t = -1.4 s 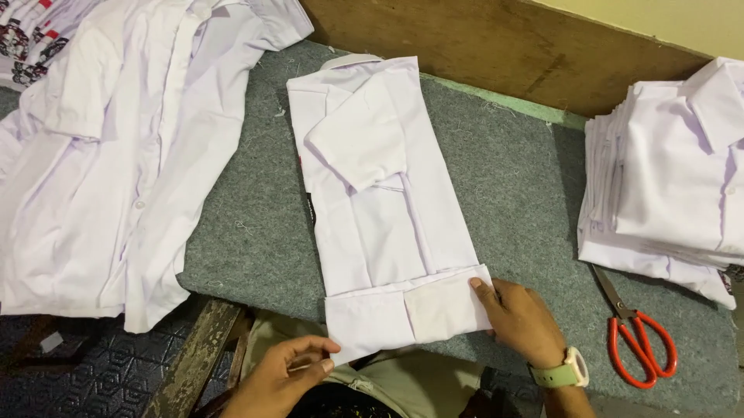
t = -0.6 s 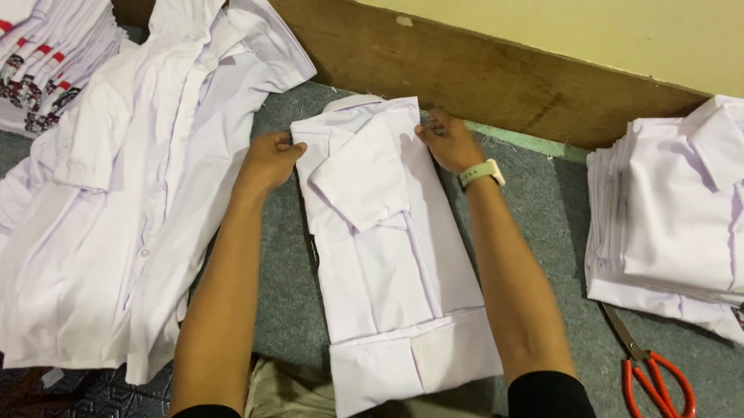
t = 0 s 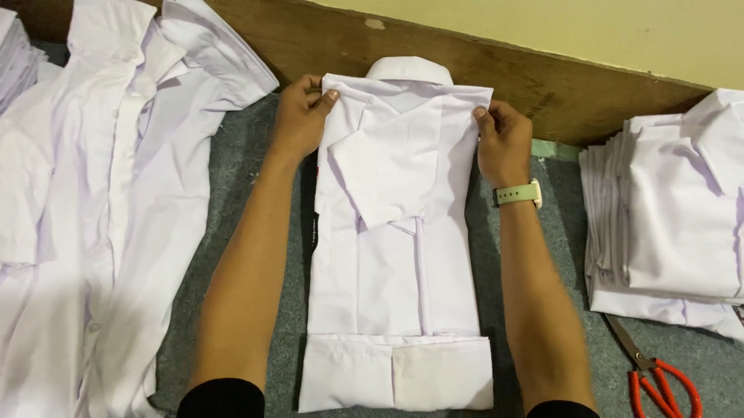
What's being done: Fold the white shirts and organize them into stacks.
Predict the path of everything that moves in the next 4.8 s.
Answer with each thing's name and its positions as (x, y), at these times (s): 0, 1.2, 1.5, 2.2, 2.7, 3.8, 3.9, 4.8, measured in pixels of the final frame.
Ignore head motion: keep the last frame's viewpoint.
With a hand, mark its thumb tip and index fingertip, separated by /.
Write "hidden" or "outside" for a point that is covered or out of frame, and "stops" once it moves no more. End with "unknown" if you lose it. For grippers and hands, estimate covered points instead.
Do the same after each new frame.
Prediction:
partly folded white shirt: (395, 236) (403, 245) (402, 245) (403, 246) (403, 245) (407, 250) stops
left hand: (332, 91)/(333, 85) (352, 107)/(352, 102) (354, 103)/(347, 101) (352, 97)/(342, 101) (356, 104)/(347, 102) (343, 337)/(345, 304) (351, 374)/(356, 334) (402, 395)/(392, 335)
right hand: (481, 110)/(473, 107) (475, 125)/(487, 127) (479, 115)/(498, 107) (465, 125)/(474, 124) (472, 122)/(476, 139) (524, 357)/(521, 331) (581, 367)/(582, 346) (423, 369)/(418, 342)

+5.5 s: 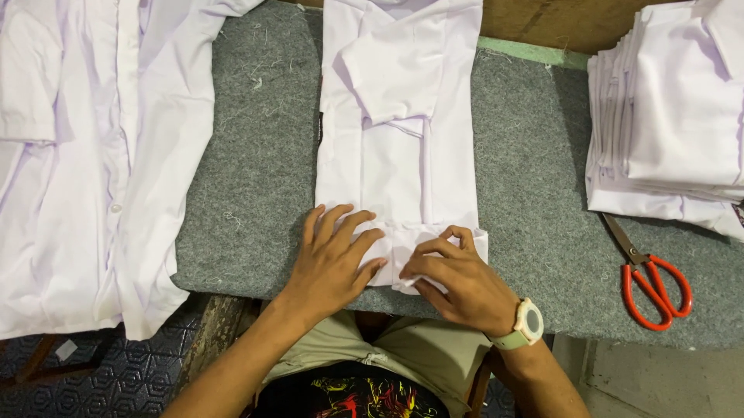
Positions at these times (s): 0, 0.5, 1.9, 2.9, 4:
left hand: (381, 262)/(381, 235) (386, 236)/(385, 231) (395, 233)/(397, 215) (396, 314)/(410, 283) (367, 254)/(381, 240)
right hand: (414, 280)/(404, 276) (415, 308)/(413, 307) (404, 259)/(401, 243) (403, 249)/(407, 234) (641, 286)/(646, 265)

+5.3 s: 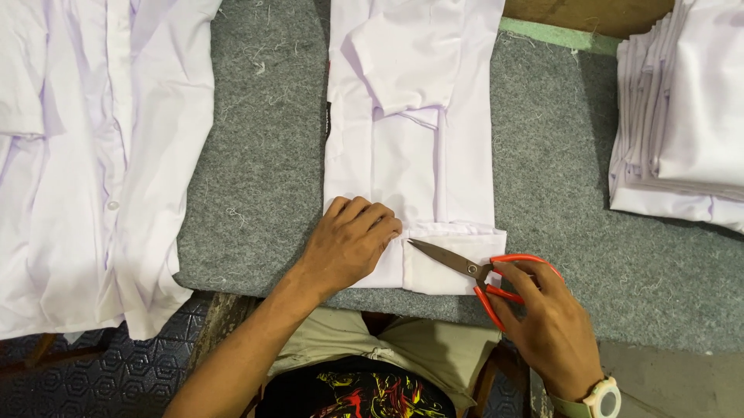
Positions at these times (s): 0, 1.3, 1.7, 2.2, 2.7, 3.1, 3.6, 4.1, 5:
red-handled scissors: (485, 274) (481, 274) (480, 274) (477, 272) (475, 271) (514, 282) (584, 285) (569, 304) (567, 310)
left hand: (390, 227)/(395, 229) (390, 228)/(399, 231) (392, 226)/(399, 230) (392, 228)/(401, 231) (392, 229)/(402, 231) (317, 212)/(317, 204) (403, 223)/(410, 203) (463, 255)/(467, 236) (435, 320)/(456, 284)
right hand: (491, 297)/(497, 266) (486, 297)/(492, 264) (486, 296)/(490, 264) (484, 295)/(486, 263) (482, 293)/(484, 262) (514, 308)/(519, 271) (580, 307)/(592, 272) (562, 327)/(577, 298) (558, 332)/(575, 304)

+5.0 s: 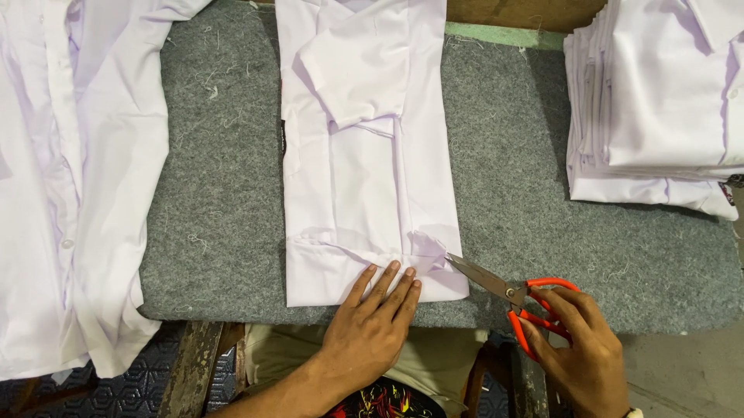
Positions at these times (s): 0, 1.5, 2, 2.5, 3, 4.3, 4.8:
red-handled scissors: (521, 298) (505, 302) (490, 300) (541, 289) (567, 266) stops
left hand: (403, 320)/(420, 283) (405, 322)/(423, 293) (403, 253)/(417, 235) (286, 217)/(296, 214) (286, 258)/(280, 229) (303, 219)/(293, 222) (317, 248)/(304, 226)
right hand: (522, 320)/(535, 292) (511, 327)/(518, 297) (497, 325)/(503, 292) (544, 317)/(553, 280) (474, 293)/(486, 244) (381, 235)/(382, 228) (381, 251)/(383, 242)

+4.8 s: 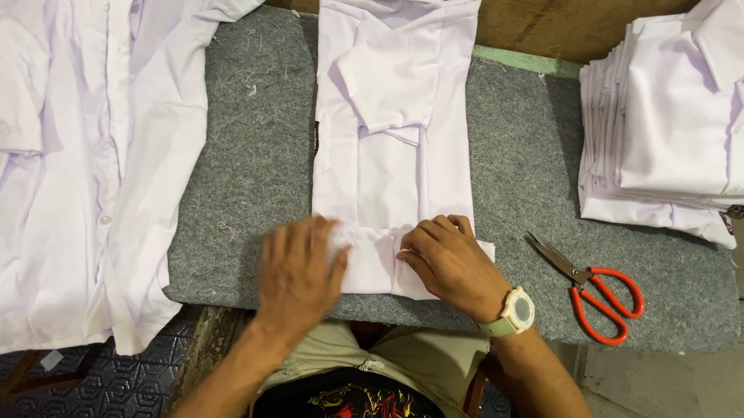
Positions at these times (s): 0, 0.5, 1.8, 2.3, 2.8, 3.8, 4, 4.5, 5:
left hand: (346, 249)/(336, 226) (398, 294)/(390, 273) (402, 303)/(401, 296) (388, 346)/(396, 327) (326, 271)/(310, 251) (411, 331)/(416, 275) (371, 269)/(359, 218) (413, 321)/(415, 269) (331, 259)/(325, 245)
right hand: (404, 256)/(407, 248) (394, 247)/(397, 240) (390, 264)/(386, 241) (392, 244)/(396, 226) (478, 273)/(492, 251) (479, 301)/(513, 263) (425, 316)/(439, 260) (461, 314)/(485, 264) (474, 260)/(483, 250)

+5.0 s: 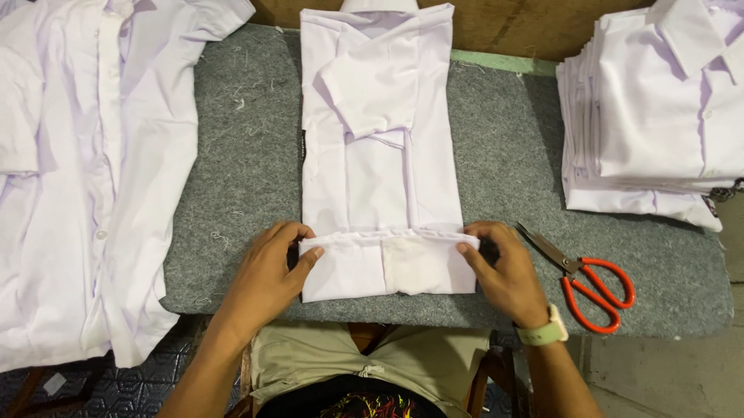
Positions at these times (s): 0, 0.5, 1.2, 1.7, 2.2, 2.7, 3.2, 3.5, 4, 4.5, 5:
partly folded white shirt: (379, 149) (374, 153) (376, 156) (378, 149) (375, 145) (376, 153) (376, 153) (376, 153) (376, 160) (378, 193) (374, 242)
left hand: (318, 254)/(313, 242) (307, 376)/(328, 365) (333, 355)/(336, 356) (327, 286)/(330, 278) (330, 242)/(321, 235) (368, 272)/(366, 231) (387, 278)/(376, 227) (386, 278)/(371, 224) (313, 334)/(324, 291) (289, 347)/(319, 333) (274, 314)/(285, 319)
right hand: (459, 249)/(467, 240) (474, 368)/(461, 362) (432, 353)/(424, 341) (443, 278)/(432, 261) (426, 236)/(425, 228) (378, 283)/(379, 245) (385, 279)/(390, 230) (387, 279)/(388, 231) (460, 328)/(455, 299) (457, 357)/(449, 339) (497, 336)/(488, 320)

